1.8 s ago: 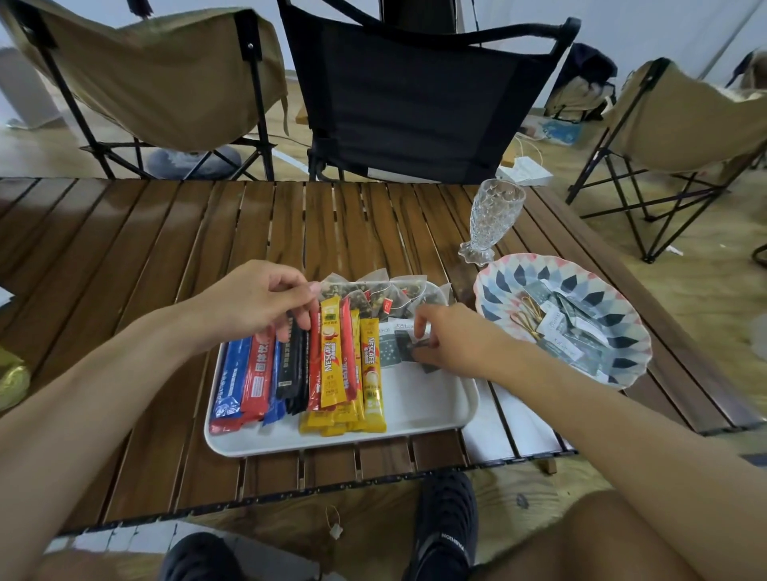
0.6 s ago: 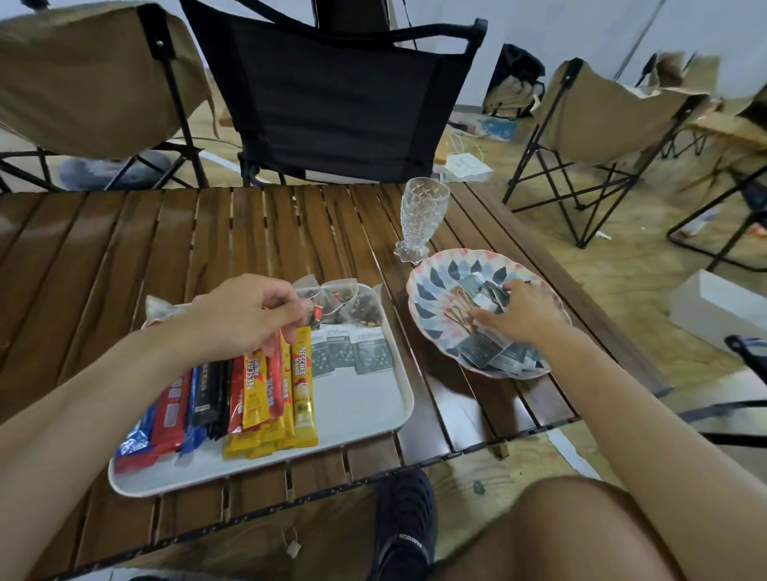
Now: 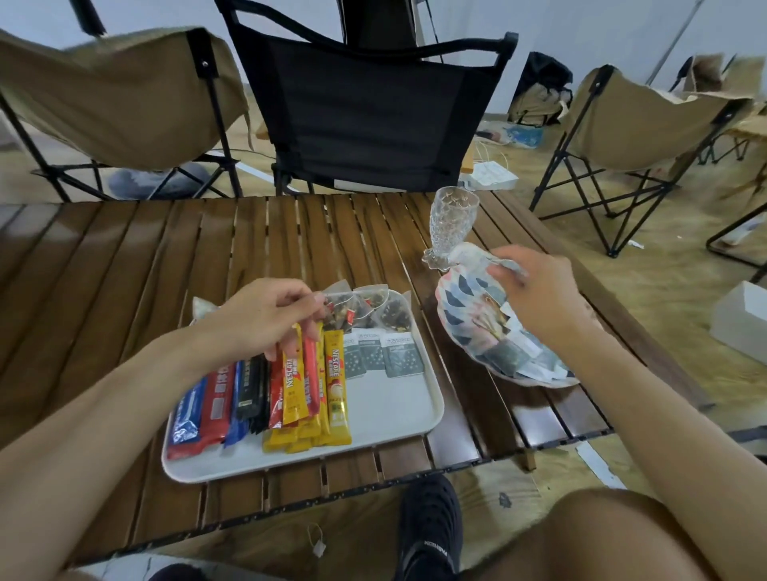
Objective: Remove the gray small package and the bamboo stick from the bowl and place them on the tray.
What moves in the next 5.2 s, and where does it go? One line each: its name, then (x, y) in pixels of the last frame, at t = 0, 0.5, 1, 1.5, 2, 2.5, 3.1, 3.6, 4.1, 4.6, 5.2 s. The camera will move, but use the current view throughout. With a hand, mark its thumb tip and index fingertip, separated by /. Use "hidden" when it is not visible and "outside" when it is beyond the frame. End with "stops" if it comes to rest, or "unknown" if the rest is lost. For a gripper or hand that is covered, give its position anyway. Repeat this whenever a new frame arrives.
small gray packet: hidden (335, 315) (359, 314) (369, 384) (362, 391) (355, 388) stops
small gray packet: hidden (291, 307) (264, 296) (266, 305) (267, 306) (272, 309) (331, 317) (384, 384) (387, 388) (378, 387) (375, 388)
small gray packet: (476, 258) (290, 303) (263, 293) (264, 301) (265, 302) (262, 296) (262, 306) (261, 310) (257, 311) (258, 310) (284, 316)
left hand: (322, 295)/(324, 316) (295, 329)/(295, 308) (266, 299)/(264, 291) (267, 307)/(263, 299) (268, 309)/(263, 299) (266, 303)/(267, 296) (269, 300)/(271, 305) (269, 307)/(271, 308) (265, 305)/(269, 307) (267, 305)/(271, 307) (272, 306)/(280, 324)
right hand: (496, 263)/(491, 254) (323, 309)/(332, 295) (345, 314)/(364, 313) (361, 383)/(364, 348) (354, 388)/(367, 367) (348, 349)/(352, 350) (362, 320)/(365, 312) (400, 355)/(383, 355) (388, 363)/(386, 346) (371, 367)/(381, 350) (317, 292)/(308, 312)

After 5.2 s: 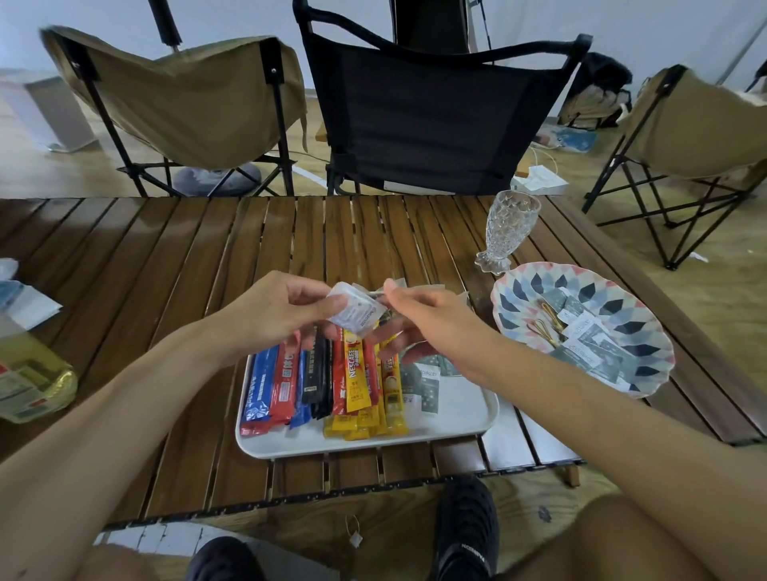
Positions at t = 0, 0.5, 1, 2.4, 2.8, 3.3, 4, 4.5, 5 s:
small gray packet: (356, 309) (453, 355) (459, 381) stops
small gray packet: hidden hidden hidden hidden hidden (498, 309) (387, 323) (403, 330) (429, 303)
small gray packet: hidden hidden hidden hidden hidden hidden (388, 299) (386, 287) (358, 270)
left hand: (344, 298)/(348, 316) (344, 318)/(351, 311) (349, 320)/(353, 317) (390, 311)/(395, 312) (385, 312)/(389, 314) (362, 309)/(367, 310) (369, 311)/(369, 319) (375, 305)/(380, 312) (352, 289)/(354, 296)
right hand: (385, 288)/(373, 307) (463, 344)/(456, 333) (441, 360)/(447, 346) (549, 363)/(596, 327) (567, 362)/(596, 353) (490, 296)/(487, 293) (394, 321)/(391, 303) (398, 308)/(406, 314) (434, 303)/(434, 293)

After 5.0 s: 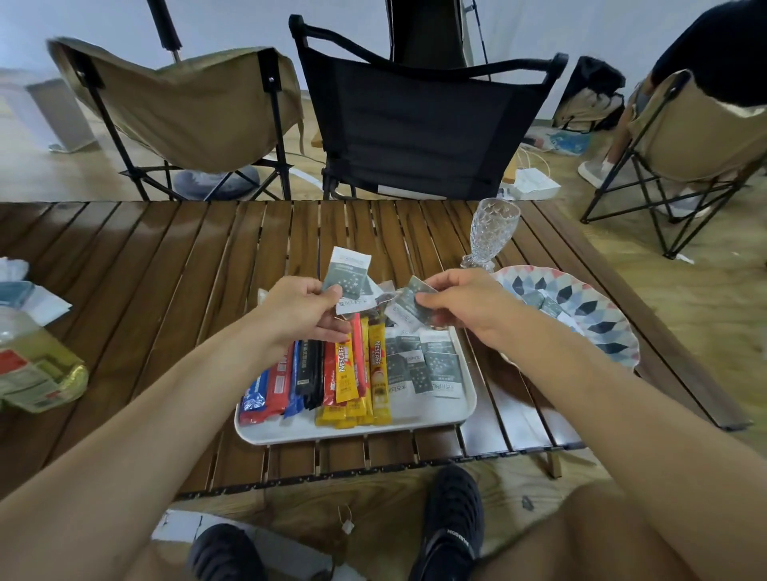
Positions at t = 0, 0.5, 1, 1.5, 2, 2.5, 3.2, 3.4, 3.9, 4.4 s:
small gray packet: (412, 304) (417, 396) (407, 393) stops
small gray packet: hidden hidden hidden (376, 303) (398, 325) (433, 387) (420, 392) stops
small gray packet: (348, 273) (360, 281) (358, 286) (368, 283) (344, 271) (349, 269) (370, 288) (384, 301) (450, 381) (445, 387)
small gray packet: hidden hidden hidden hidden (349, 305) (352, 304) (357, 327) (365, 336) (358, 325) (351, 321)
left hand: (342, 291)/(344, 298) (352, 298)/(355, 305) (350, 302)/(354, 305) (358, 300)/(366, 303) (339, 287)/(343, 286) (343, 283)/(346, 284) (359, 297)/(359, 304) (372, 312)/(370, 316) (361, 308)/(355, 306) (345, 307)/(344, 299)
right hand: (417, 304)/(418, 295) (416, 388)/(419, 377) (410, 392)/(414, 372) (395, 306)/(395, 303) (412, 319)/(407, 318) (435, 377)/(440, 375) (415, 287)/(409, 296) (400, 301)/(395, 288) (451, 376)/(448, 361) (438, 368)/(437, 354)

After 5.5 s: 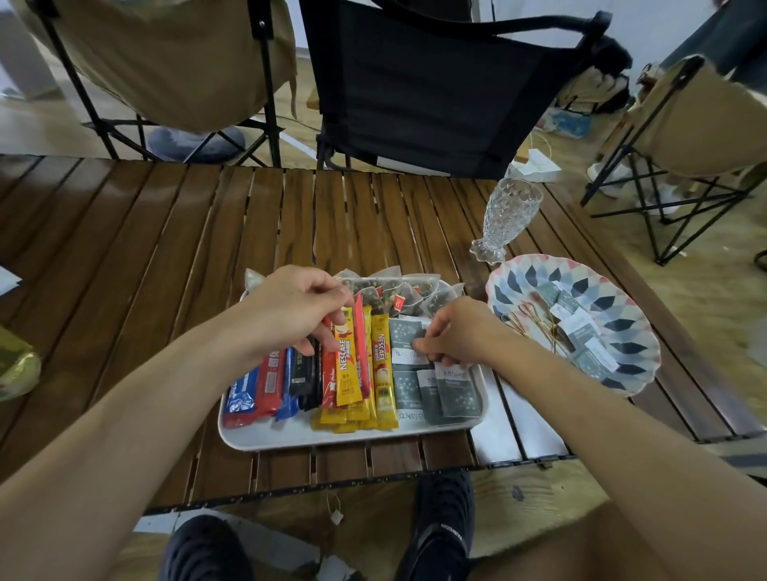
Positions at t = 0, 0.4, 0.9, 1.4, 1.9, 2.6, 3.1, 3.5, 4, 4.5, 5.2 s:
small gray packet: hidden hidden hidden (610, 307) (593, 278) (427, 299) (444, 335) (444, 341) (445, 341) (445, 341) hidden
small gray packet: hidden hidden hidden hidden (581, 271) (399, 290) (381, 273) (379, 269) (385, 273) (423, 286) (448, 369)
small gray packet: hidden hidden hidden hidden (569, 267) (378, 282) (355, 271) (354, 269) (362, 278) (367, 274) (372, 279)
left hand: (347, 289)/(352, 301) (352, 289)/(358, 303) (386, 284)/(391, 298) (360, 275)/(364, 290) (344, 272)/(349, 282) (368, 290)/(367, 295) (346, 280)/(342, 285) (345, 278)/(340, 284) (351, 284)/(344, 293) (356, 279)/(347, 292) (350, 283)/(350, 296)
right hand: (413, 342)/(427, 351) (479, 298)/(489, 315) (557, 332)/(586, 312) (603, 312)/(616, 305) (595, 266)/(596, 255) (416, 283)/(408, 279) (433, 319)/(445, 311) (425, 322)/(446, 317) (404, 279)/(401, 276) (435, 291)/(433, 287) (425, 311)/(431, 314)

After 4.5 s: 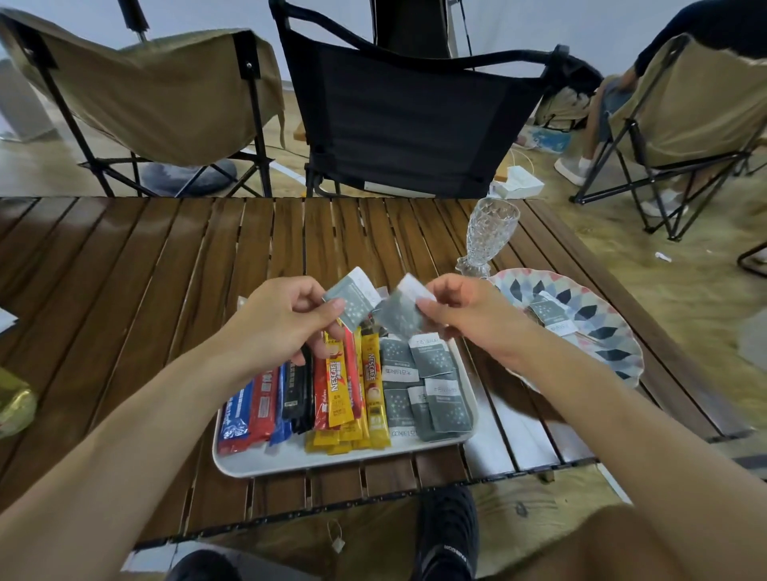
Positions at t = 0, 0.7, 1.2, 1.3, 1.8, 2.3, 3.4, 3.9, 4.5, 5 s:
small gray packet: (404, 307) (432, 385) (432, 385) (432, 385) (432, 385) (432, 385) (432, 385) hidden hidden hidden
small gray packet: (352, 297) (357, 301) (391, 339) (405, 375) (401, 388) stops
small gray packet: hidden hidden hidden hidden hidden hidden (499, 320) (449, 372) (437, 412) (440, 414)
left hand: (343, 302)/(335, 315) (337, 307)/(338, 319) (344, 312)/(349, 324) (340, 312)/(346, 323) (335, 309)/(341, 322) (340, 308)/(347, 321) (340, 309)/(349, 322) (328, 308)/(337, 320) (329, 310)/(336, 320) (360, 313)/(367, 328)
right hand: (420, 309)/(418, 305) (412, 329)/(419, 332) (407, 332)/(407, 319) (413, 364)/(414, 351) (397, 372)/(399, 361) (412, 335)/(413, 334) (497, 300)/(494, 299) (454, 368)/(451, 344) (430, 400)/(434, 383) (552, 366)/(569, 352)

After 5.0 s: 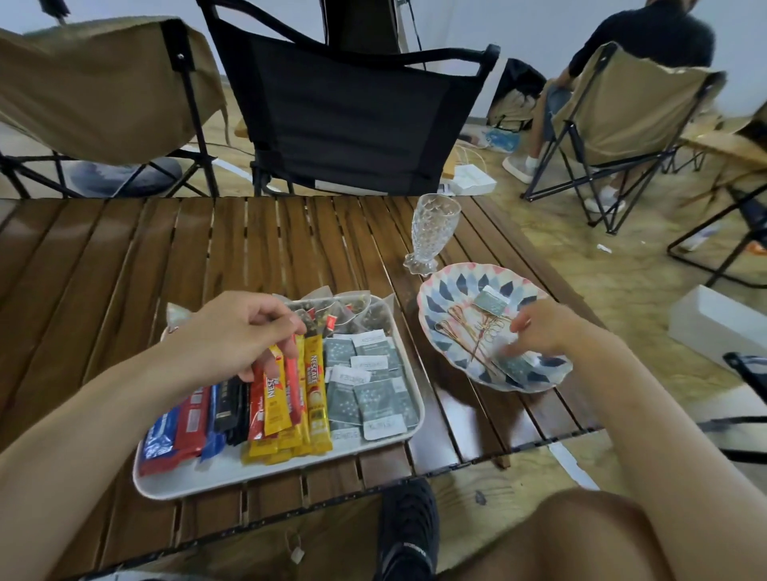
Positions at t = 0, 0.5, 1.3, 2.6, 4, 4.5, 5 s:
small gray packet: (515, 364) (516, 363) (399, 375) (397, 382) stops
small gray packet: (491, 302) (491, 302) (491, 302) (497, 310) (346, 354) (340, 353) (337, 352)
left hand: (296, 314)/(304, 329) (330, 325)/(331, 340) (349, 404)/(364, 380) (283, 355)/(290, 332) (265, 346)/(267, 333) (263, 347)/(267, 332) (272, 349)/(273, 335)
right hand: (496, 357)/(512, 342) (513, 355)/(533, 349) (392, 357)/(383, 357) (483, 309)/(500, 298) (349, 343)/(361, 328) (347, 340)/(360, 330) (366, 321)/(366, 321)

